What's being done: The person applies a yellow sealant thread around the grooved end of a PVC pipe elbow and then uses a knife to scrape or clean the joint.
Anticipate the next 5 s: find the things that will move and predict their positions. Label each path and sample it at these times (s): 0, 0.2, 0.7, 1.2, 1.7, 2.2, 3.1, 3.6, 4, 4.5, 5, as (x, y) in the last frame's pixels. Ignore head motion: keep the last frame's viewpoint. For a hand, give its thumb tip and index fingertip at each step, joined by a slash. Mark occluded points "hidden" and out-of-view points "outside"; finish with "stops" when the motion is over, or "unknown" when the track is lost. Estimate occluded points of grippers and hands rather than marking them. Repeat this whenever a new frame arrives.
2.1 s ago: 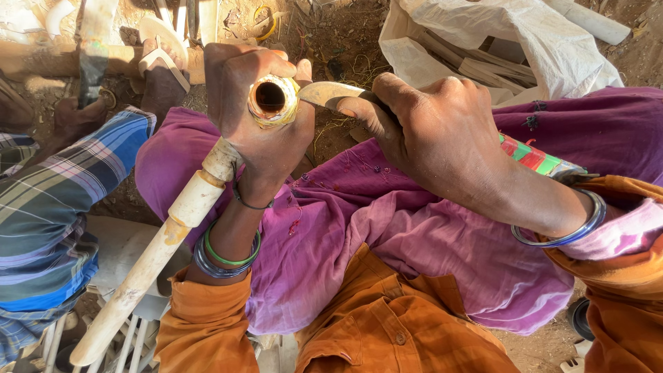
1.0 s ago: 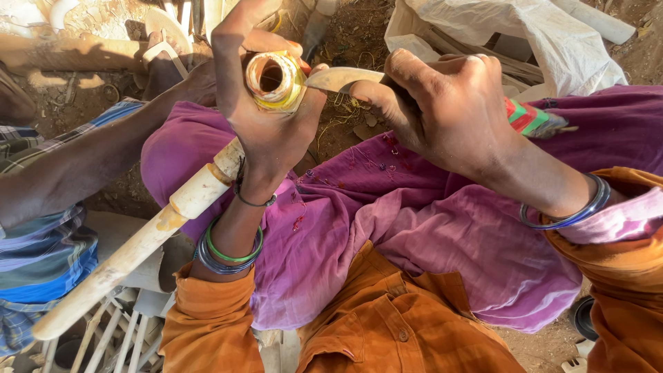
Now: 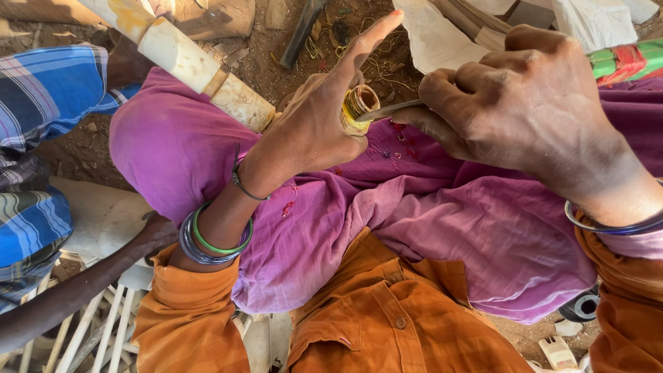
white PVC pipe with threaded elbow: (233, 95) (230, 98) (233, 100) (241, 92) (236, 86) (205, 97) (210, 104) (219, 106) (217, 118) (228, 102) (304, 85)
curved knife with red and green handle: (420, 104) (415, 102) (411, 113) (412, 120) (489, 96) (433, 129) (427, 127) (453, 116) (446, 125) (529, 110) (403, 126)
yellow sealant thread: (350, 120) (352, 123) (352, 126) (354, 138) (344, 142) (346, 123) (350, 117) (352, 131) (352, 133) (316, 98) (224, 36)
left hand: (362, 130)/(387, 13) (356, 136)/(388, 10) (354, 138)/(385, 25) (359, 146)/(407, 42) (371, 154)/outside (368, 129)/outside (383, 120)/(356, 3) (395, 128)/(356, 29) (387, 134)/(331, 5) (370, 110)/outside (283, 67)/outside
right hand: (406, 125)/(445, 91) (401, 126)/(447, 98) (401, 139)/(445, 110) (401, 146)/(432, 106) (464, 130)/(469, 123) (418, 154)/(466, 126) (409, 154)/(454, 130) (404, 148)/(405, 124) (410, 162)/(424, 157) (596, 97)/(515, 154) (343, 151)/(340, 84)

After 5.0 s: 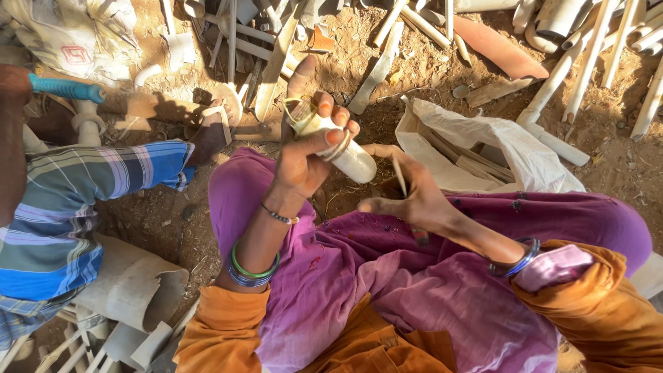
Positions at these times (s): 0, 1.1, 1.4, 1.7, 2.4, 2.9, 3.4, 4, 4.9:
white PVC pipe with threaded elbow: (344, 153) (382, 144) (372, 147) (381, 139) (388, 148) (430, 114) (458, 111) (415, 121) (410, 125)
curved knife with red and green handle: (406, 192) (408, 107) (404, 156) (408, 164) (419, 160) (463, 130) (488, 133) (461, 125) (462, 131)
yellow sealant thread: (300, 117) (391, 191) (369, 173) (372, 158) (313, 181) (317, 153) (336, 142) (373, 148) (321, 133)
left hand: (336, 139)/(313, 58) (412, 219)/(406, 219) (372, 221)/(322, 185) (356, 200)/(337, 185) (255, 168)/(258, 177) (236, 178)/(226, 178) (243, 123)/(183, 95) (363, 159)/(354, 150) (258, 142)/(265, 130)
right hand: (361, 205)/(364, 158) (396, 114)/(370, 127) (364, 137)/(366, 138) (372, 128)/(374, 130) (383, 143)/(386, 140) (429, 112)/(436, 106) (452, 102)/(464, 81) (414, 107)/(429, 94) (412, 115)/(431, 96)

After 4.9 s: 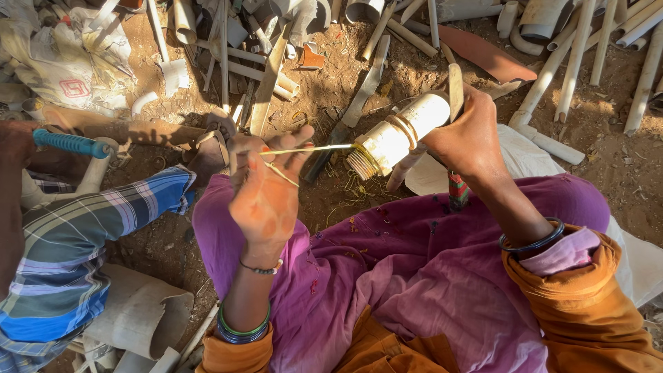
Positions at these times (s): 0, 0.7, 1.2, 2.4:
white PVC pipe with threaded elbow: (404, 133) (402, 127) (398, 134) (424, 106)
yellow sealant thread: (316, 148) (371, 178) (330, 165) (314, 138)
left hand: (254, 163)/(260, 150) (358, 207)/(372, 205) (254, 155)/(261, 172) (216, 142)/(223, 135)
right hand: (405, 122)/(422, 103) (418, 128)/(431, 95) (405, 128)/(417, 111) (425, 113)/(434, 96)

